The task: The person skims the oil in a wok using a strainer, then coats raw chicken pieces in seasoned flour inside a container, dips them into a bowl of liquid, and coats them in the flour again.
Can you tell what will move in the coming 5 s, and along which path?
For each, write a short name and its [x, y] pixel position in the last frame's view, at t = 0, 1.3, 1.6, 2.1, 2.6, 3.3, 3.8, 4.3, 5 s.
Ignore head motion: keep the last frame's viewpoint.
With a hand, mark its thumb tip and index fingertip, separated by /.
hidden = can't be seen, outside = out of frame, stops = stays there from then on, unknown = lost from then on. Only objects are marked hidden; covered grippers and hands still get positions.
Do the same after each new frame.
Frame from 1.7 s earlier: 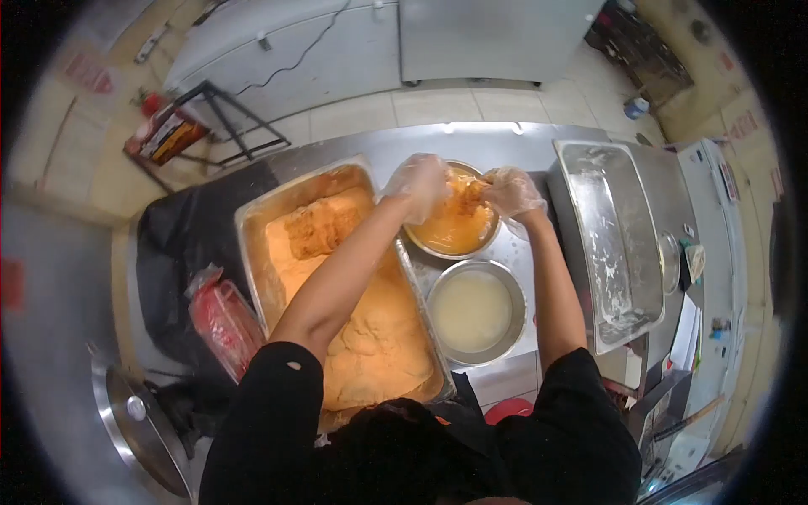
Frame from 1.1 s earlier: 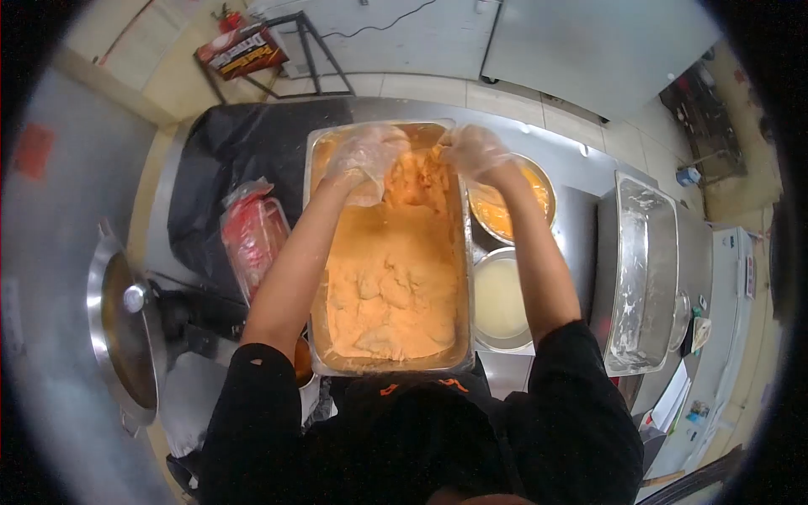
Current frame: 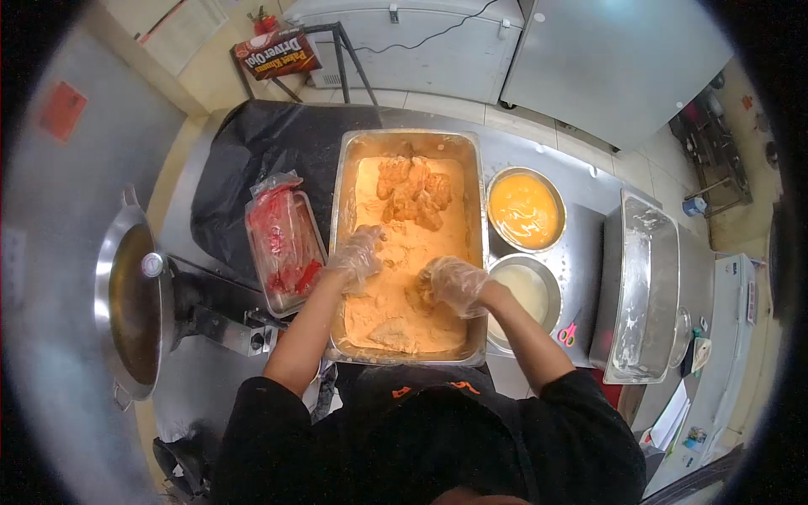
coated chicken piece: [379, 245] [406, 224] [507, 178] [541, 191] [533, 210] [546, 190] [469, 186] [378, 223] [378, 223]
coated chicken piece: [428, 285] [453, 246] [545, 191] [557, 200] [554, 213] [567, 191] [511, 187] [429, 209] [429, 209]
left hand: [376, 259]/[376, 233] [396, 227]/[390, 217] [509, 162]/[496, 157] [543, 183]/[543, 180] [532, 205]/[530, 203] [549, 181]/[548, 180] [480, 166]/[480, 156] [403, 272]/[392, 248] [385, 314]/[375, 275]
right hand: [439, 292]/[437, 283] [448, 259]/[451, 244] [534, 203]/[538, 194] [552, 203]/[554, 200] [545, 222]/[548, 221] [564, 196]/[570, 194] [514, 182]/[520, 174] [434, 271]/[440, 267] [447, 306]/[446, 290]

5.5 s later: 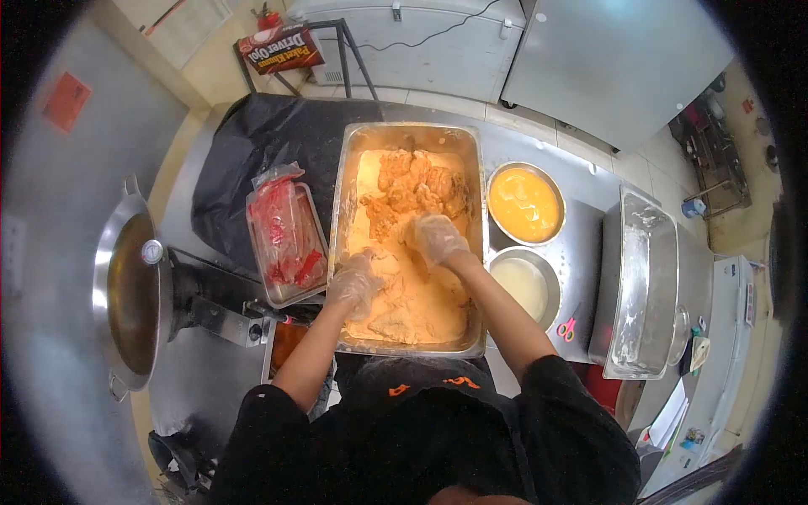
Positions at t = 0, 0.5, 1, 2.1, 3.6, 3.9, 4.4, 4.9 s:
coated chicken piece: [376, 263] [383, 262] [385, 254] [510, 171] [534, 187] [519, 183] [408, 223] [408, 223]
coated chicken piece: [415, 236] [415, 254] [442, 253] [541, 192] [555, 194] [551, 189] [442, 202] [442, 202]
left hand: [381, 280]/[373, 256] [379, 266]/[381, 251] [383, 265]/[387, 249] [526, 169]/[523, 154] [537, 187]/[537, 176] [531, 169]/[525, 161] [387, 248]/[382, 246] [397, 285]/[392, 264]
right hand: [424, 237]/[422, 230] [427, 254]/[429, 252] [456, 254]/[452, 251] [551, 190]/[553, 192] [564, 187]/[566, 186] [566, 184]/[565, 174] [455, 277]/[450, 270] [452, 294]/[429, 272]

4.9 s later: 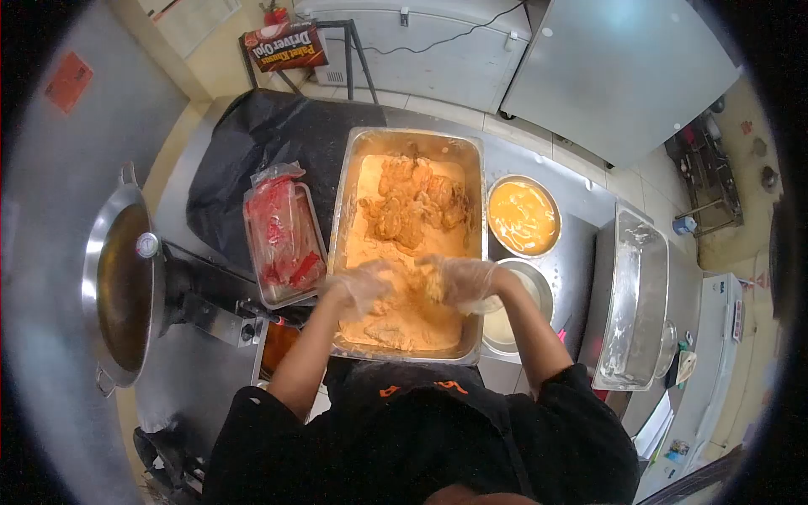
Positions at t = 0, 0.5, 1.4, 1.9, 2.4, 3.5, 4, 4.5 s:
coated chicken piece: [390, 283] [390, 267] [380, 271] [395, 268] [470, 200] [520, 211] [538, 199] [532, 191]
coated chicken piece: [431, 282] [441, 279] [445, 281] [444, 279] [519, 228] [544, 219] [557, 207] [556, 200]
left hand: [396, 291]/[391, 270] [379, 280]/[374, 260] [381, 279]/[374, 259] [387, 271]/[384, 249] [480, 187]/[476, 174] [529, 203]/[527, 199] [550, 189]/[548, 183] [541, 183]/[539, 176]
right hand: [452, 303]/[429, 281] [458, 284]/[452, 271] [456, 292]/[451, 277] [458, 290]/[450, 279] [538, 223]/[537, 213] [547, 221]/[547, 219] [573, 203]/[575, 199] [571, 199]/[575, 195]

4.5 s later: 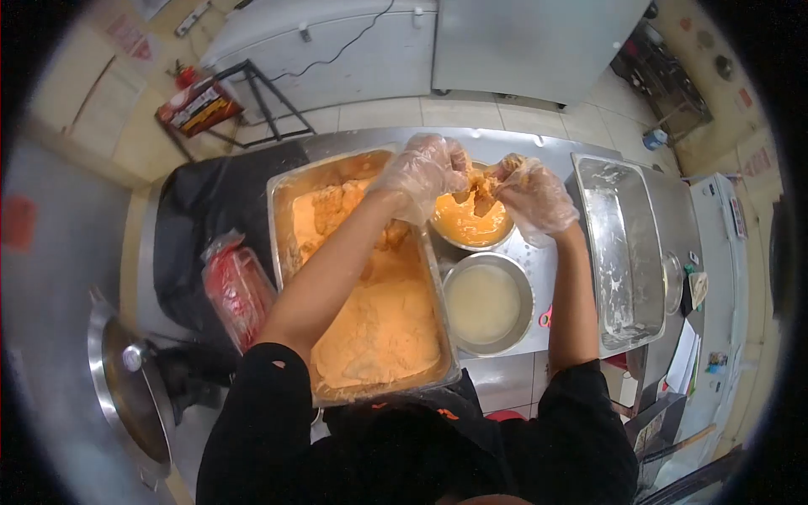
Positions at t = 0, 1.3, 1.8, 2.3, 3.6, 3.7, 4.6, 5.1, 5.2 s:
coated chicken piece: [462, 184] [352, 260] [352, 260] [352, 260] hidden hidden hidden hidden hidden
coated chicken piece: [486, 192] [382, 256] [382, 256] [382, 256] hidden hidden hidden hidden hidden
coated chicken piece: hidden [365, 310] [357, 319] [345, 315] [461, 181] [457, 191] [466, 191] stops
coated chicken piece: hidden [386, 306] [388, 285] [378, 313] [485, 189] [485, 197] [496, 192] stops
left hand: [458, 182]/[454, 175] [362, 343]/[346, 308] [352, 342]/[346, 315] [334, 350]/[329, 332] [471, 177]/[468, 169] [468, 185]/[463, 180] [483, 181]/[477, 175] [479, 177]/[474, 171] [470, 181]/[467, 175]
right hand: [500, 188]/[504, 180] [409, 315]/[410, 311] [399, 302]/[394, 297] [394, 333]/[389, 325] [494, 196]/[493, 194] [495, 198]/[491, 196] [509, 180]/[505, 179] stops

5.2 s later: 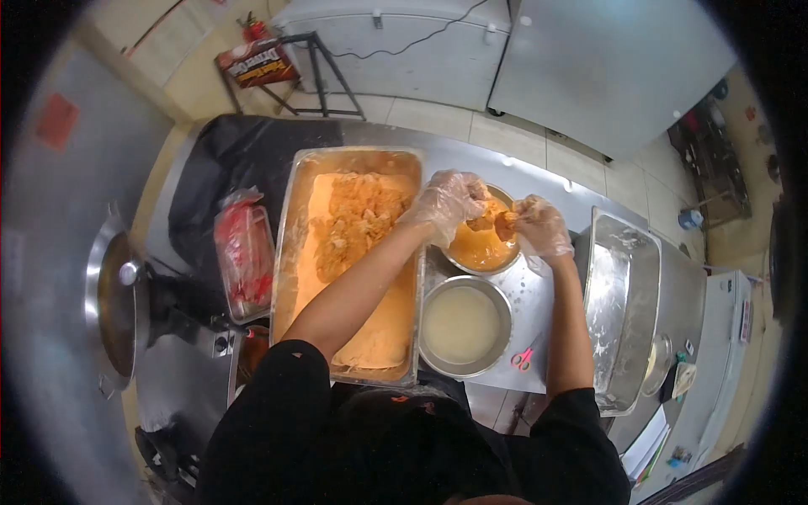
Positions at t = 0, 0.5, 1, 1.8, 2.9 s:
coated chicken piece: [480, 212] [336, 192] [322, 208] stops
coated chicken piece: [505, 223] [397, 255] [378, 275] stops
coated chicken piece: [337, 346] [337, 346] [334, 347] [340, 300] [316, 302]
coated chicken piece: hidden hidden [369, 337] [370, 318] [360, 325]
left hand: [476, 205]/[474, 198] [315, 189]/[321, 184] [336, 356]/[349, 328] [329, 300]/[335, 291] [305, 303]/[307, 295]
right hand: [518, 219]/[519, 212] [397, 246]/[393, 236] [373, 344]/[372, 323] [388, 328]/[395, 322] [367, 331]/[367, 326]

